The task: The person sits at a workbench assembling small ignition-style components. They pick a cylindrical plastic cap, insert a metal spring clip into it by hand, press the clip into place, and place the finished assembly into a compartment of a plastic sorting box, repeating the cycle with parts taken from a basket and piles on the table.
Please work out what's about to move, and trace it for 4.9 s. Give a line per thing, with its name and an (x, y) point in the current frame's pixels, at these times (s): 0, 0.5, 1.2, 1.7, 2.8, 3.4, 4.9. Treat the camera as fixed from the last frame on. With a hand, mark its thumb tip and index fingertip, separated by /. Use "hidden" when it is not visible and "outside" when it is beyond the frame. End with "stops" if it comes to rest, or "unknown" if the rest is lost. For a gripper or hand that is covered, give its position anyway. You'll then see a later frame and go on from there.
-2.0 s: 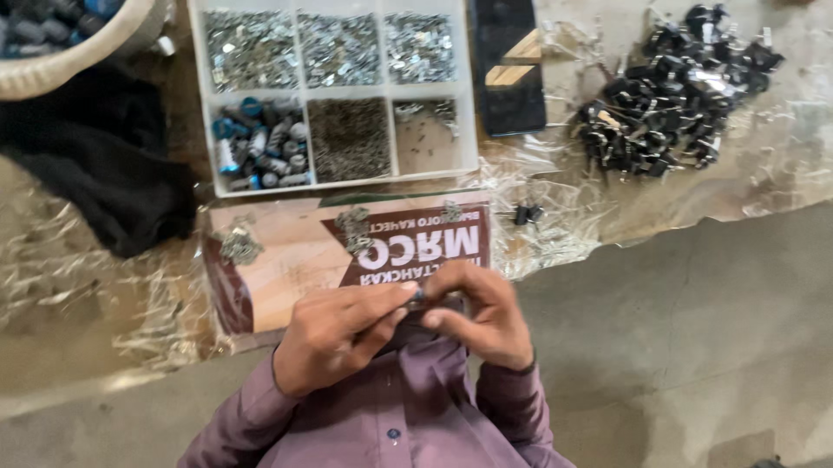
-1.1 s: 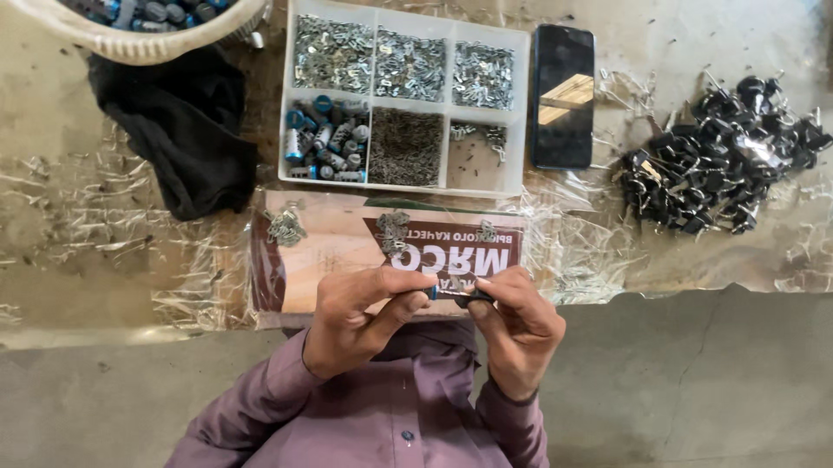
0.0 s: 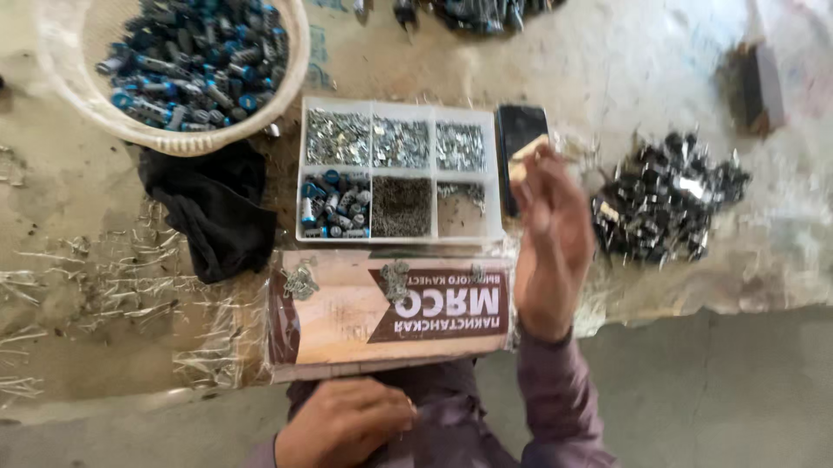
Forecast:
left hand: (394, 428)/(404, 417) (366, 388)/(391, 364) (359, 387)/(381, 365) (361, 383)/(380, 362) (366, 361)/(380, 343) (358, 359)/(368, 344) (347, 329)/(357, 305)
right hand: (527, 212)/(535, 172) (542, 263)/(532, 237) (502, 279)/(493, 272) (534, 441)/(528, 434) (458, 364)/(474, 300) (448, 331)/(451, 288) (443, 293)/(449, 281)

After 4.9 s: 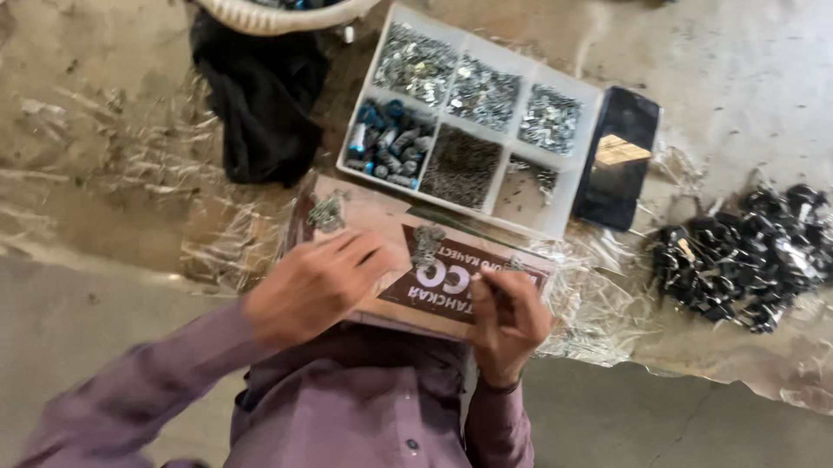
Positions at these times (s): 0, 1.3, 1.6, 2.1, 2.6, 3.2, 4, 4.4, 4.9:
left hand: (360, 283)/(379, 262) (376, 276)/(395, 243) (396, 325)/(426, 295) (496, 330)/(511, 273) (412, 143)/(432, 127) (445, 250)/(482, 202) (463, 153)/(468, 93) (450, 151)/(465, 97) (436, 171)/(471, 114)
right hand: (476, 280)/(487, 270) (471, 271)/(481, 263) (520, 301)/(527, 296) (560, 349)/(567, 344) (462, 307)/(473, 300) (464, 235)/(481, 213) (484, 126)/(490, 116) (465, 152)/(472, 131) (462, 154)/(470, 141)

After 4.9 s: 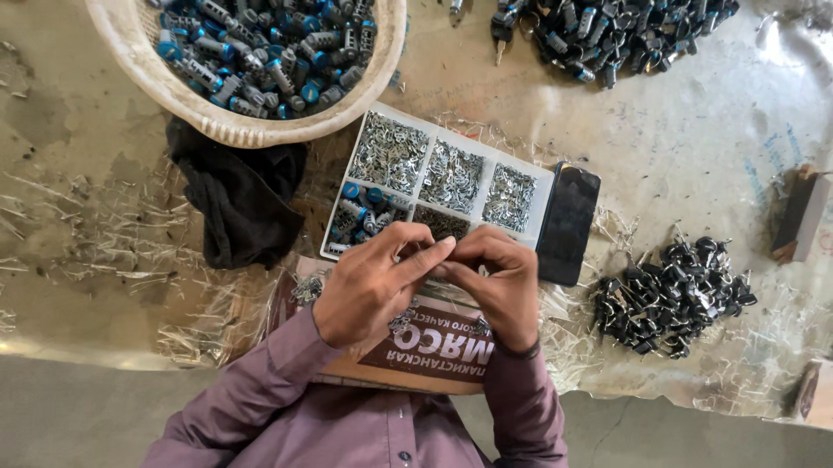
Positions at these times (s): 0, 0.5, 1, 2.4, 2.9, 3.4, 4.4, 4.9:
grey lock cylinder with blue cap: (429, 250) (425, 246) (422, 258) (427, 269) (430, 264) (432, 261) (425, 259) (424, 260)
left hand: (418, 277)/(450, 240) (423, 264)/(430, 218) (424, 271)/(421, 238) (418, 275)/(436, 249) (425, 276)/(436, 247) (427, 274)/(437, 241) (426, 275)/(425, 239) (426, 276)/(426, 239)
right hand: (440, 264)/(448, 255) (453, 233)/(460, 225) (440, 260)/(442, 255) (434, 268)/(443, 264) (443, 266)/(443, 264) (454, 259)/(463, 244) (444, 255)/(446, 259) (443, 253)/(445, 258)

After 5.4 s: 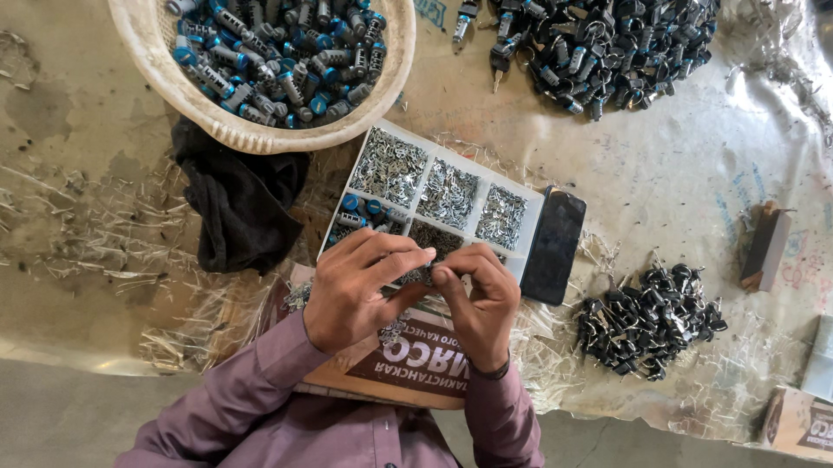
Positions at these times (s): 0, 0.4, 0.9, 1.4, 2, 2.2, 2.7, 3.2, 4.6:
right hand: (437, 269)/(443, 269) (444, 266)/(445, 271) (436, 273)/(443, 275) (452, 268)/(451, 270) (441, 270)/(443, 274) (439, 268)/(441, 273) (429, 274)/(439, 272) (441, 263)/(446, 242) (442, 261)/(455, 251)

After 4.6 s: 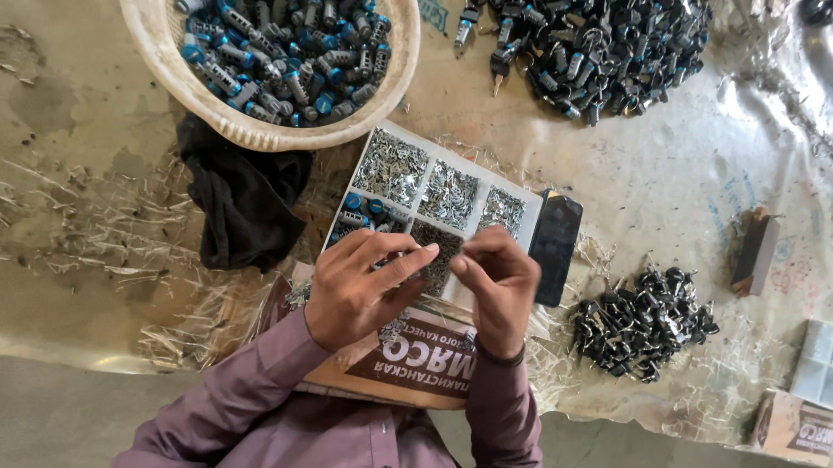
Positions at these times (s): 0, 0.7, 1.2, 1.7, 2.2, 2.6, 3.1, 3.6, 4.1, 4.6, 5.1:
grey lock cylinder with blue cap: (422, 268) (427, 269) (419, 268) (424, 269) (444, 285) (438, 281) (442, 284) (436, 374) (357, 377) (221, 348) (336, 394)
black-headed key: hidden hidden hidden hidden hidden hidden (580, 381) (521, 334) (515, 335) stops
left hand: (417, 281)/(433, 250) (424, 284)/(432, 250) (419, 283)/(422, 247) (424, 284)/(424, 249) (436, 302)/(448, 267) (444, 303)/(444, 262) (448, 298)/(447, 263) (436, 386)/(438, 358) (359, 381)/(351, 359) (238, 360)/(208, 327) (330, 415)/(344, 371)
right hand: (443, 259)/(456, 249) (444, 245)/(447, 240) (436, 273)/(437, 269) (445, 267)/(449, 267) (464, 300)/(468, 289) (625, 300)/(644, 294) (641, 381)/(638, 374) (530, 347)/(543, 336) (369, 425)/(382, 398) (279, 394)/(319, 324) (347, 426)/(356, 416)

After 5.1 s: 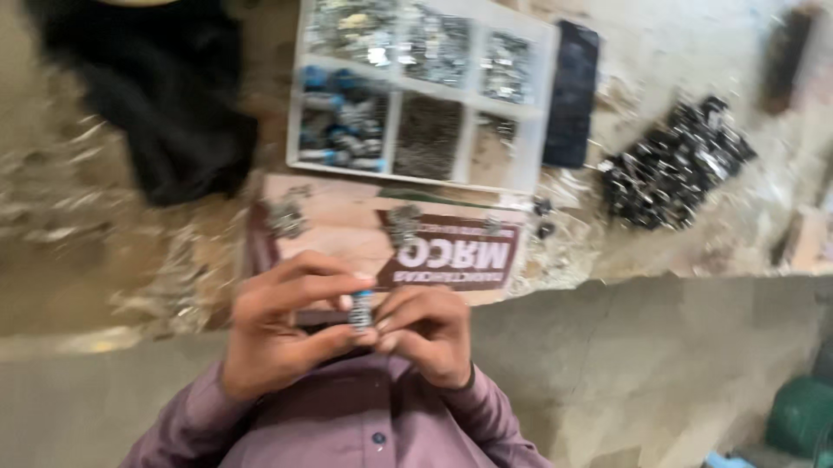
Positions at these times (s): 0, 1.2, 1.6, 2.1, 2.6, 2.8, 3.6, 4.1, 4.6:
grey lock cylinder with blue cap: (361, 309) (388, 314) (247, 282) (381, 308) (398, 329) (400, 334) (410, 307) (226, 293) (371, 292)
left hand: (360, 334)/(362, 282) (382, 329)/(388, 293) (261, 296)/(227, 261) (385, 328)/(378, 286) (397, 354)/(396, 307) (397, 353)/(399, 314) (404, 326)/(414, 287) (246, 312)/(201, 271) (372, 312)/(365, 270)
right hand: (383, 342)/(391, 329) (404, 312)/(409, 287) (301, 310)/(311, 251) (409, 330)/(414, 325) (431, 306)/(441, 300) (427, 324)/(433, 316) (416, 304)/(422, 291) (284, 292)/(312, 206) (396, 331)/(394, 331)

